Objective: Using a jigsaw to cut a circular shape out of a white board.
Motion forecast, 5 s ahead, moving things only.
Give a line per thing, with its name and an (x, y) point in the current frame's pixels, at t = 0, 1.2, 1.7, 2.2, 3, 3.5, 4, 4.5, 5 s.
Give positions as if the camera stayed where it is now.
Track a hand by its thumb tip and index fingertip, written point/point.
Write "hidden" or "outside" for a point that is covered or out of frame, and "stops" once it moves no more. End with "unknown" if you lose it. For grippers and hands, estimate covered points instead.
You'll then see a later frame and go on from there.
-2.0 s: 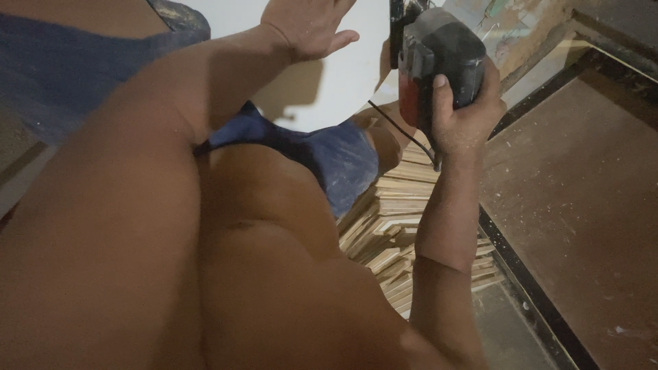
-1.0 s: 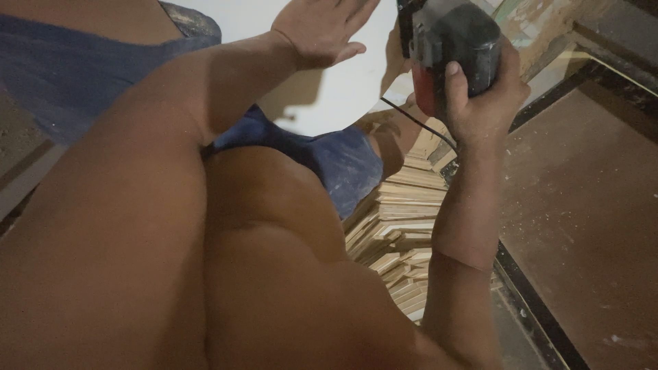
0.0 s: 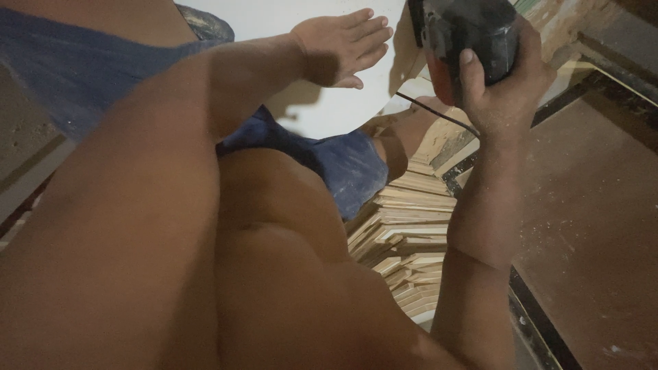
black and red corded jigsaw: (465, 43) (471, 23) (472, 16) (470, 10) (471, 1) outside outside outside outside
white board: (319, 62) (321, 56) (322, 56) (326, 59) (331, 59) (329, 60) (331, 59) (332, 59) (331, 53)
right hand: (470, 51)/(508, 19) (475, 29)/outside (477, 21)/outside (476, 13)/outside (473, 0)/outside outside outside outside outside

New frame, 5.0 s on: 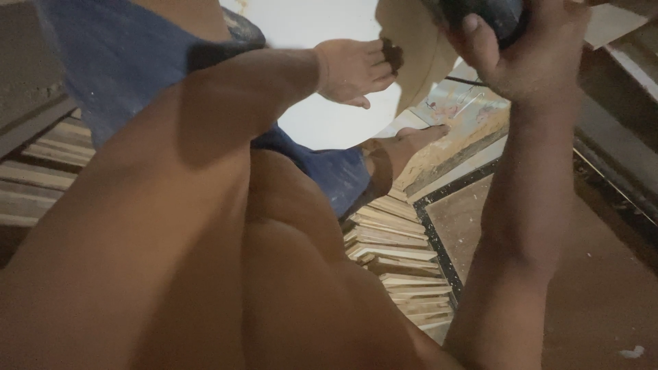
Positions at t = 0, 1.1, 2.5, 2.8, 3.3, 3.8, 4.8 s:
black and red corded jigsaw: (479, 18) outside outside outside outside outside outside
white board: (337, 67) outside (343, 6) outside stops
left hand: (369, 110)/(394, 74) (334, 115)/(350, 90) (273, 26)/outside outside outside outside outside
right hand: (474, 18)/outside outside outside outside outside outside outside

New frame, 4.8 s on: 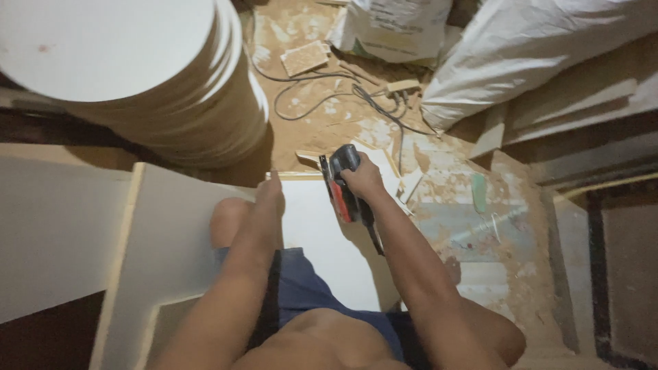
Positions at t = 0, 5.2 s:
black and red corded jigsaw: (344, 180) (407, 242)
right hand: (346, 171)/(356, 153) (413, 243)/(427, 230)

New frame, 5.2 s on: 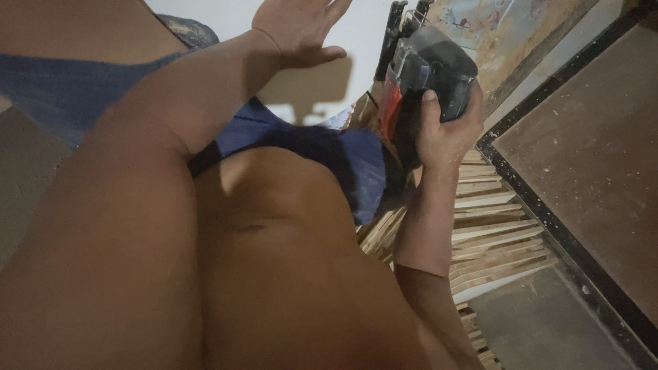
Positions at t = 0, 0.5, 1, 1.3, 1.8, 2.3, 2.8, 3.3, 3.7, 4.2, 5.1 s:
black and red corded jigsaw: (425, 82) (428, 73) (431, 64) (431, 59) (434, 51) (441, 39) (445, 24) (447, 10) outside outside outside
white board: hidden (284, 44) (279, 34) (273, 23) (261, 2) outside (267, 5) (269, 7) (270, 5) (273, 10) (268, 1)
right hand: (434, 94)/(465, 74) (438, 86)/(467, 65) (440, 78)/(472, 55) (441, 76)/(475, 53) (442, 68)/(477, 41) (447, 58)/(483, 29) (453, 43)/(489, 9) (456, 30)/outside (460, 15)/outside (462, 0)/outside outside

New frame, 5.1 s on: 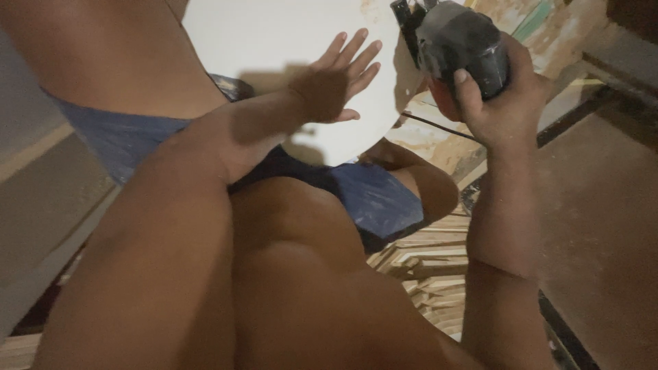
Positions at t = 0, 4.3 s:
black and red corded jigsaw: (455, 53) (421, 141)
right hand: (465, 72)/(495, 37) (429, 156)/(457, 142)

